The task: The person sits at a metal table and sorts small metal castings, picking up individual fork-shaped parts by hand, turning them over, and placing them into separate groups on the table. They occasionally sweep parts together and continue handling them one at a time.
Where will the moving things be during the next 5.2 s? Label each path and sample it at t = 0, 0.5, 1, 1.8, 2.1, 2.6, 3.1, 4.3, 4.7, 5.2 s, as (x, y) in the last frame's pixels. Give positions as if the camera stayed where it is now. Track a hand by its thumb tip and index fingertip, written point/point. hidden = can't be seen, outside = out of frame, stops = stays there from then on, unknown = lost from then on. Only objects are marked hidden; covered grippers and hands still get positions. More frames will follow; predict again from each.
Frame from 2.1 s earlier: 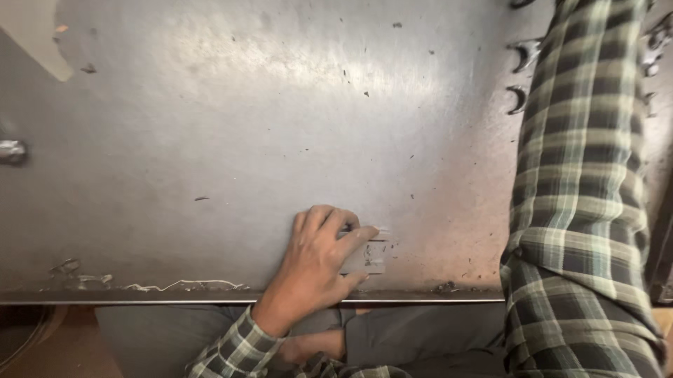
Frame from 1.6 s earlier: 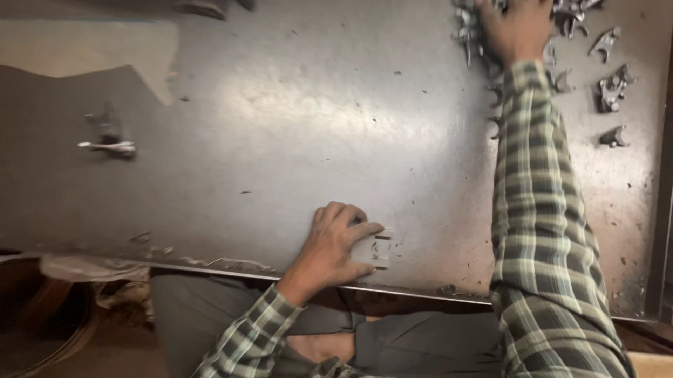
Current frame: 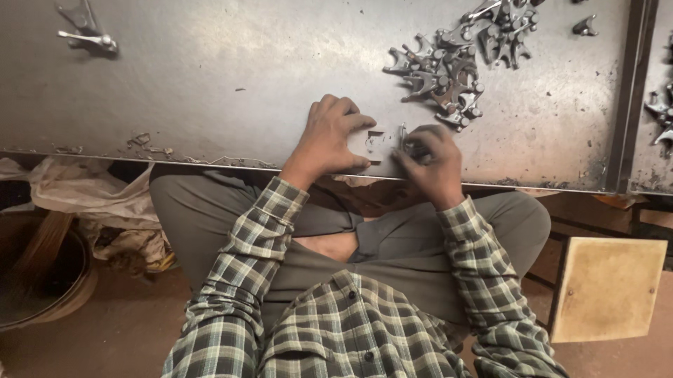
metal fork casting: (411, 146) (406, 142) (386, 141) (425, 141) (429, 126) (457, 121) (457, 121) (457, 121) (454, 125) (450, 128)
metal fork casting: hidden hidden hidden (413, 121) (413, 121) (404, 121) (398, 142) (380, 141) (439, 142) hidden
right hand: (397, 152)/(408, 139) (413, 150)/(419, 134) (395, 151)/(399, 134) (430, 149)/(440, 135) (434, 136)/(445, 121) (403, 134)/(412, 118) (407, 151)/(414, 132) (394, 151)/(397, 131) (440, 141)/(445, 120) (445, 138)/(457, 122)

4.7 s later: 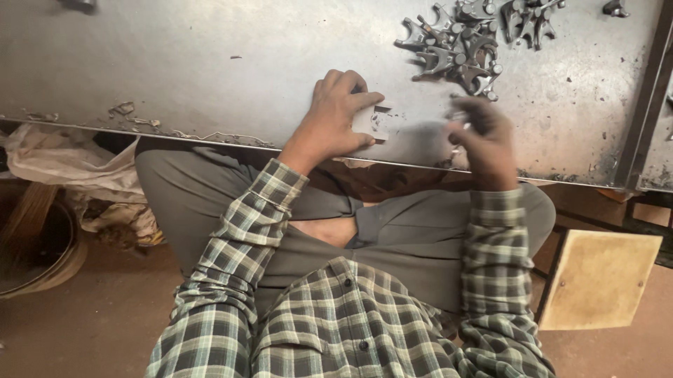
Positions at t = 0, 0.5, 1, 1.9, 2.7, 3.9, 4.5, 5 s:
metal fork casting: (463, 108) (458, 112) (395, 124) hidden hidden hidden hidden hidden
metal fork casting: hidden (480, 84) (480, 84) (475, 73) (400, 121) hidden hidden hidden
metal fork casting: hidden (433, 63) (433, 63) (433, 63) (433, 63) (421, 66) (400, 121) (394, 119)
right hand: (448, 125)/(455, 103) (452, 122)/(466, 105) (398, 136)/(407, 113) (454, 77)/(468, 47) (401, 132)/(411, 112) (430, 77)/(439, 55) (407, 131)/(411, 111) (405, 128)/(409, 112)

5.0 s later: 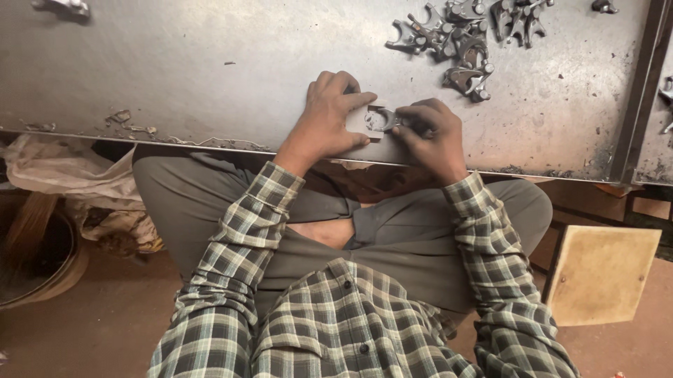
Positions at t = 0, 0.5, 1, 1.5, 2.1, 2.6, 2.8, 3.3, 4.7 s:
metal fork casting: (460, 78) (454, 80) (418, 109) (396, 122) (424, 122) hidden hidden hidden hidden
metal fork casting: hidden hidden (472, 80) (472, 80) (472, 80) (468, 80) (466, 87) (429, 99) (424, 83)
metal fork casting: hidden hidden hidden hidden hidden hidden (491, 82) (474, 87) (474, 87)
left hand: (365, 142)/(373, 100) (363, 143)/(371, 99) (364, 143)/(371, 100) (365, 143)/(372, 101) (364, 144)/(371, 100) (360, 145)/(369, 101) (359, 146)/(368, 101) (361, 144)/(370, 101) (389, 117)/(398, 72)
right hand: (400, 129)/(404, 113) (441, 87)/(451, 67) (421, 120)/(430, 99) (404, 131)/(407, 113) (423, 123)/(426, 104) (473, 78)/(489, 63) (474, 78)/(487, 70) (430, 97)/(429, 82) (407, 98)/(417, 90)

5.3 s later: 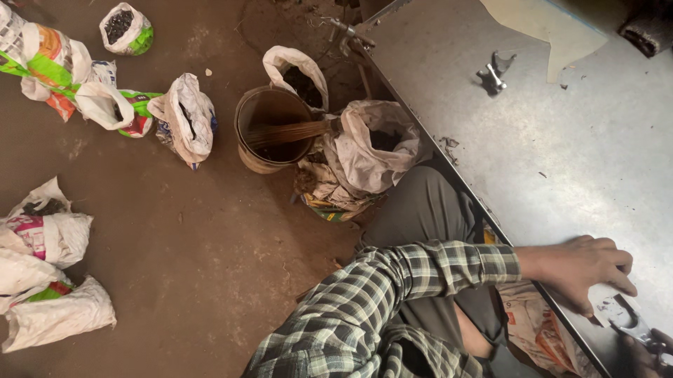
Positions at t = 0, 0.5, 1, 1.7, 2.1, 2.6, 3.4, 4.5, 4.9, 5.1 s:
metal fork casting: (631, 320) (631, 325) (617, 315) (618, 313) (616, 314) (618, 315) (621, 318) (597, 326) (596, 319) (590, 313)
left hand: (585, 316)/(637, 297) (583, 319)/(633, 294) (571, 307)/(615, 282) (572, 305)/(614, 280) (571, 306)/(614, 280) (573, 307)/(615, 282) (573, 308)/(616, 283) (552, 305)/(600, 285) stops
right hand: (609, 330)/(628, 332) (612, 333)/(634, 331) (608, 325)/(636, 324) (605, 322)/(634, 320) (607, 324)/(635, 320) (608, 325)/(637, 320) (608, 326)/(637, 323) (590, 332)/(616, 330) (589, 327)/(614, 324) (584, 322)/(609, 317)

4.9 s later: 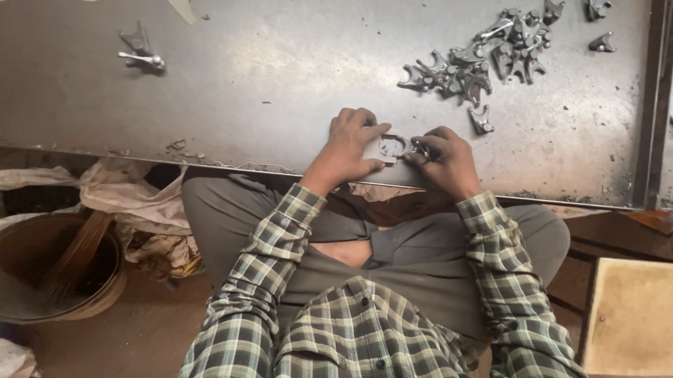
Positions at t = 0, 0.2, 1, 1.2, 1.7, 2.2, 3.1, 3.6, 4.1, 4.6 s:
metal fork casting: (407, 148) (401, 148) (539, 120) hidden hidden hidden hidden hidden hidden hidden
metal fork casting: (481, 121) (481, 121) (481, 121) (481, 121) (484, 117) (473, 118) (450, 136) (446, 129) stops
left hand: (380, 169)/(388, 128) (380, 169)/(390, 129) (380, 172)/(389, 133) (382, 170)/(391, 132) (397, 156)/(405, 120) (398, 151)/(407, 116) (400, 149)/(409, 113) stops
right hand: (409, 157)/(416, 141) (404, 157)/(410, 140) (533, 121)/(529, 113) (494, 124)/(512, 123) (488, 115)/(502, 111) (474, 118)/(492, 113) (454, 139)/(465, 122) (453, 128)/(462, 113) stops

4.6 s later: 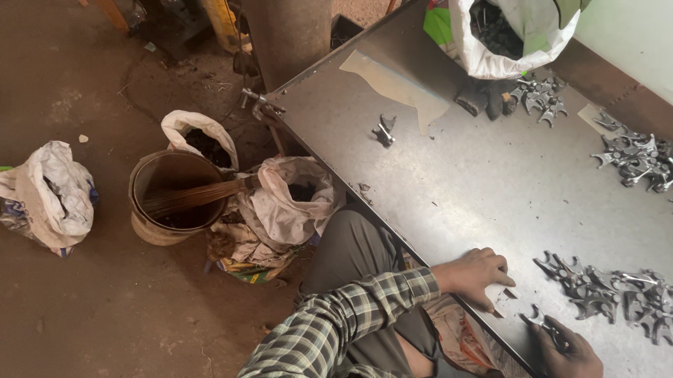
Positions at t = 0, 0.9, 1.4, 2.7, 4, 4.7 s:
metal fork casting: (540, 321) (537, 321) (538, 319) (537, 318) (506, 319) hidden
left hand: (489, 313)/(511, 286) (489, 314)/(512, 286) (490, 315)/(512, 287) (490, 315)/(513, 287) (464, 314)/(492, 288) (448, 304)/(476, 281)
right hand: (535, 331)/(550, 322) (533, 328)/(548, 320) (533, 326)/(549, 320) (532, 325)/(547, 321) (499, 329)/(511, 319) outside

